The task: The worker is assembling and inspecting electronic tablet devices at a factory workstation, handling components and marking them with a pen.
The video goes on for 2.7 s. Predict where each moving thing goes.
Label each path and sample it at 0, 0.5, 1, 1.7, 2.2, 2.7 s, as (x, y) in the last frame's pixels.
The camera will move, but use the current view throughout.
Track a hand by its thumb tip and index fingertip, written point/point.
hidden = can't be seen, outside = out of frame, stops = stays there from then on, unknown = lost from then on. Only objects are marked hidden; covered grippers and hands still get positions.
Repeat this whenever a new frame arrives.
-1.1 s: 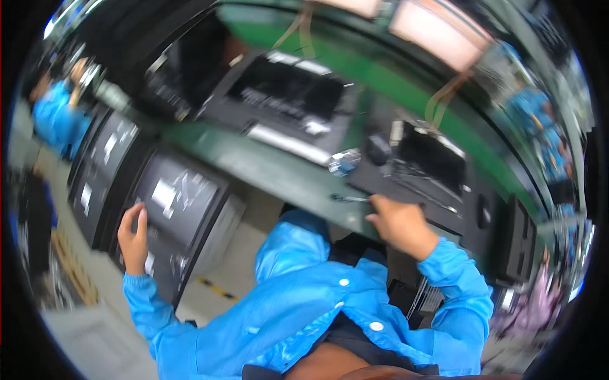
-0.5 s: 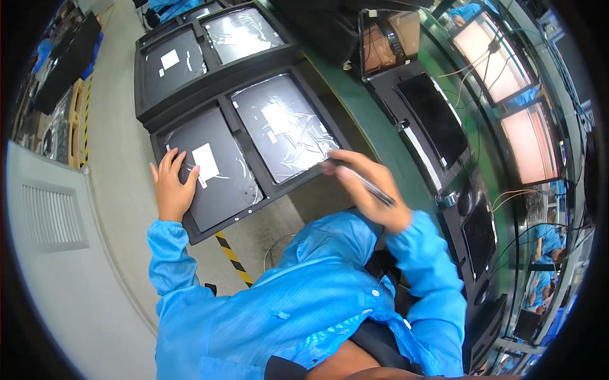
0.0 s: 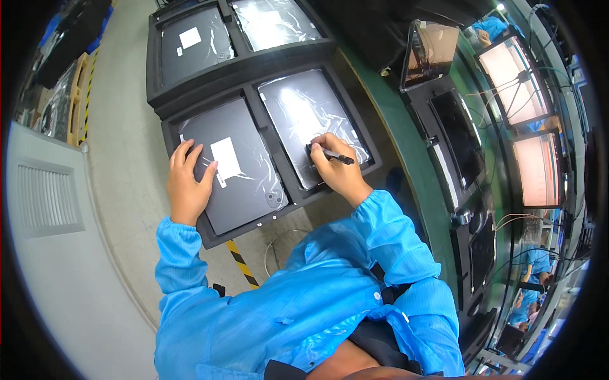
black pen: (332, 156) (339, 158) (256, 190) (474, 260) hidden hidden
empty black foam tray: (479, 334) (479, 334) (479, 334) (479, 334) (500, 337) (360, 157)
left hand: (212, 164)/(200, 146) (212, 165)/(199, 148) (215, 164)/(202, 147) (229, 137)/(221, 124) (436, 179)/(438, 181) (281, 232)/(295, 200)
right hand: (315, 146)/(315, 147) (315, 148)/(312, 148) (235, 192)/(232, 187) (470, 253)/(480, 253) (473, 341)/(480, 346) (474, 229)/(491, 227)

